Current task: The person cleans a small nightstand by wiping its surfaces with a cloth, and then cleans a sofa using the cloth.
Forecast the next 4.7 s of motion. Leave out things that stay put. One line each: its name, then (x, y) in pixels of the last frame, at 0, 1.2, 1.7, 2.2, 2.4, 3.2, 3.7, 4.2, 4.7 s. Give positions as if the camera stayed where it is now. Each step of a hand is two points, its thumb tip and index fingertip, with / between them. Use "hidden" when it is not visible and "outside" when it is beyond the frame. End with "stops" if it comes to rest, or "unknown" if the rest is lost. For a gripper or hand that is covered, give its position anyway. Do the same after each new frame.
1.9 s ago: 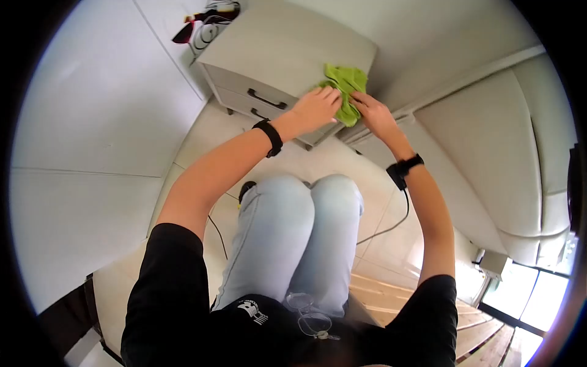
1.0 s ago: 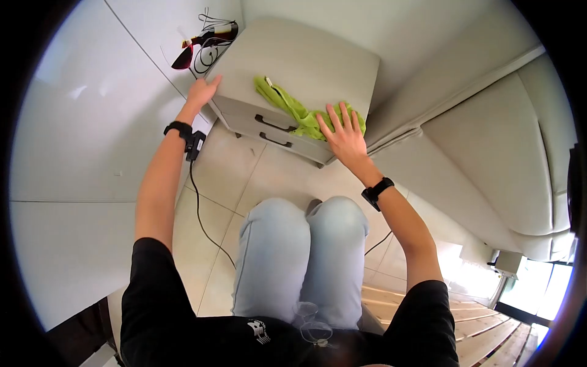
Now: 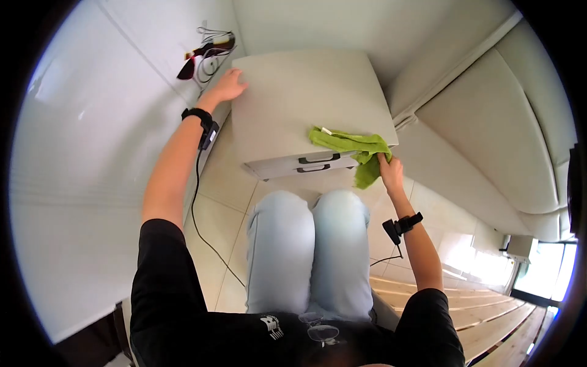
green cleaning cloth: (358, 150) (341, 123) (339, 80) (343, 87) (310, 103) (282, 108) (289, 126) (284, 123) (279, 129)
small beige nightstand: (310, 112) (285, 118) (277, 101) (293, 92) stops
left hand: (246, 78)/(238, 67) (206, 114)/(199, 100) (224, 134)/(212, 104) (251, 124)/(244, 91) (285, 109)/(282, 77) (239, 96)/(234, 91) (239, 106)/(236, 109) (237, 102)/(243, 102) (226, 104)/(237, 102)
right hand: (378, 152)/(384, 148) (359, 109)/(351, 110) (350, 69)/(347, 72) (358, 74)/(357, 63) (328, 84)/(312, 64) (323, 111)/(332, 98) (332, 125)/(341, 118) (330, 126)/(336, 121) (333, 124)/(335, 123)

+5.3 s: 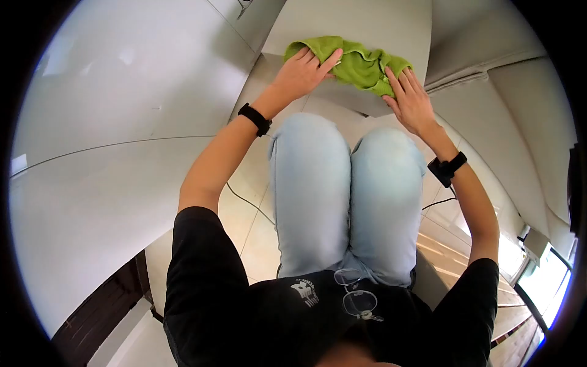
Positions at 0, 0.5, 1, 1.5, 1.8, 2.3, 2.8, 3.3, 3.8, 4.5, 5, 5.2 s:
green cleaning cloth: (353, 64) (302, 59) (326, 78) (358, 109) (357, 92) (358, 104) (354, 114) (337, 120) (323, 104) (306, 112) (280, 98) (285, 108)
left hand: (331, 72)/(342, 49) (277, 69)/(278, 45) (293, 91)/(308, 72) (311, 111)/(342, 106) (332, 94)/(357, 84) (329, 106)/(355, 105) (317, 111)/(342, 113) (317, 123)/(331, 119) (291, 104)/(316, 102) (287, 117)/(302, 113) (253, 102)/(272, 100) (261, 109)/(271, 107)
right hand: (386, 93)/(387, 65) (341, 79)/(321, 62) (364, 101)/(353, 90) (389, 133)/(377, 123) (387, 111)/(377, 89) (379, 121)/(363, 110) (376, 131)/(362, 121) (355, 134)/(343, 125) (351, 121)/(333, 110) (324, 126)/(308, 117) (299, 111)/(281, 100) (310, 116)/(292, 111)

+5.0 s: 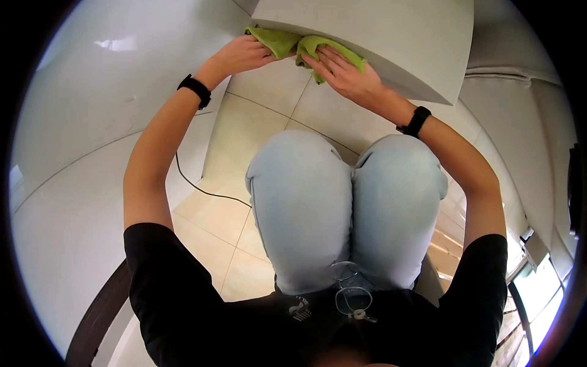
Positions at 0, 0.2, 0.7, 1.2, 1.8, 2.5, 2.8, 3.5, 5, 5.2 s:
green cleaning cloth: (303, 49) (307, 61) (319, 74) (381, 99) (383, 9) outside outside (299, 1) (405, 66) (411, 89)
left hand: (264, 51)/(291, 50) (274, 59)/(287, 58) (291, 79)/(308, 71) (264, 64)/(294, 48) (344, 6)/outside outside (347, 12)/outside (261, 5)/(263, 9) (374, 76)/(412, 60) (379, 92)/(419, 79)
right hand: (329, 69)/(306, 52) (338, 76)/(316, 66) (348, 93)/(329, 82) (448, 108)/(451, 97) (419, 44)/(433, 19) (394, 16)/outside (376, 31)/outside (309, 23)/(288, 0) (434, 96)/(435, 85) (429, 123)/(433, 114)

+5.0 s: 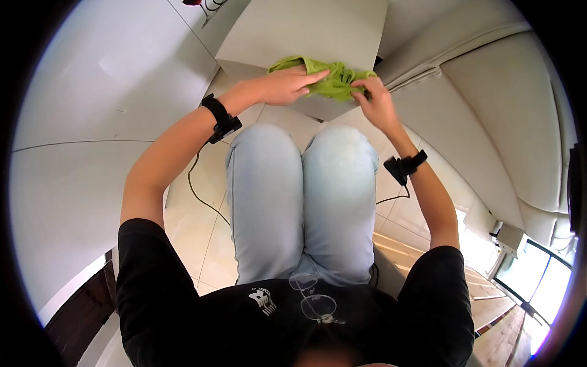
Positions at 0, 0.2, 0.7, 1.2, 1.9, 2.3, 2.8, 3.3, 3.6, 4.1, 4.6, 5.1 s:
green cleaning cloth: (328, 79) (333, 93) (329, 74) (309, 61) (314, 64) (325, 72) (328, 80) (325, 105) (326, 106) (325, 106) (344, 99) (376, 58)
small beige nightstand: (307, 46) (307, 46) (307, 46) (307, 46) (320, 38) (321, 41) (325, 48) (326, 43) (325, 38) (325, 34) (306, 40) (321, 21)
left hand: (307, 90)/(332, 73) (309, 98)/(339, 85) (305, 86)/(322, 60) (274, 52)/(277, 27) (246, 30)/(231, 34) (250, 49)/(235, 49) (264, 57)/(246, 55) (270, 33)/(271, 13) outside outside outside outside/(235, 3)
right hand: (354, 97)/(354, 89) (353, 117)/(353, 108) (345, 91)/(351, 86) (335, 95)/(343, 67) (338, 96)/(357, 71) (364, 86)/(369, 75) (376, 94)/(381, 94) (354, 106)/(342, 113) (362, 98)/(344, 113) (361, 99)/(346, 118) (374, 80)/(365, 97) (393, 37)/(383, 42)

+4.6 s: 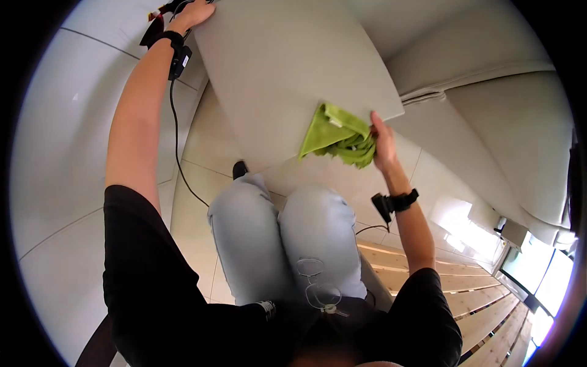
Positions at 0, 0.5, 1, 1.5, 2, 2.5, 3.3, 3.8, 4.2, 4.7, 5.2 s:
green cleaning cloth: (339, 137) (376, 74) (388, 38) (377, 26) (317, 27) (332, 32) (328, 49) (333, 19) (342, 12) outside outside
small beige nightstand: (289, 69) (306, 42) (305, 26) (367, 53) stops
left hand: (211, 4)/(205, 4) (210, 15)/(202, 22) (221, 15)/(214, 21) (244, 7)/(242, 1) (317, 9)/outside (294, 28)/(284, 24) (277, 23)/(278, 28) (308, 20)/outside (315, 10)/outside outside outside
right hand: (375, 112)/(364, 131) (396, 49)/(383, 54) (399, 14)/(392, 22) (392, 10)/(391, 10) outside (399, 25)/(394, 20) (385, 59)/(385, 61) (363, 46)/(372, 18) (358, 26)/outside outside outside

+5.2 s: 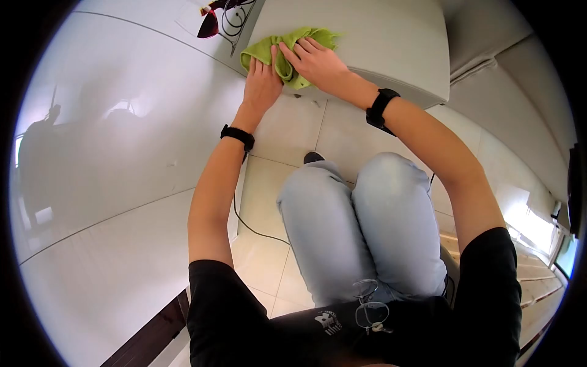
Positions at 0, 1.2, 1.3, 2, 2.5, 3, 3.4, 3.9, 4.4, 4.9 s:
green cleaning cloth: (286, 55) (374, 118) (371, 140) (339, 127) (362, 127) (359, 140) (370, 145) (419, 145) (392, 153) (427, 155)
left hand: (280, 69)/(274, 44) (327, 118)/(343, 108) (329, 143)/(349, 134) (300, 137)/(317, 123) (321, 138)/(346, 120) (326, 146)/(343, 134) (343, 154)/(358, 143) (374, 149)/(406, 139) (363, 156)/(369, 151) (392, 158)/(417, 150)
right hand: (304, 61)/(284, 42) (396, 135)/(375, 120) (394, 160)/(378, 148) (365, 135)/(347, 125) (387, 145)/(367, 124) (387, 152)/(373, 140) (386, 158)/(376, 148) (435, 163)/(423, 145) (406, 165)/(401, 156) (441, 173)/(432, 156)

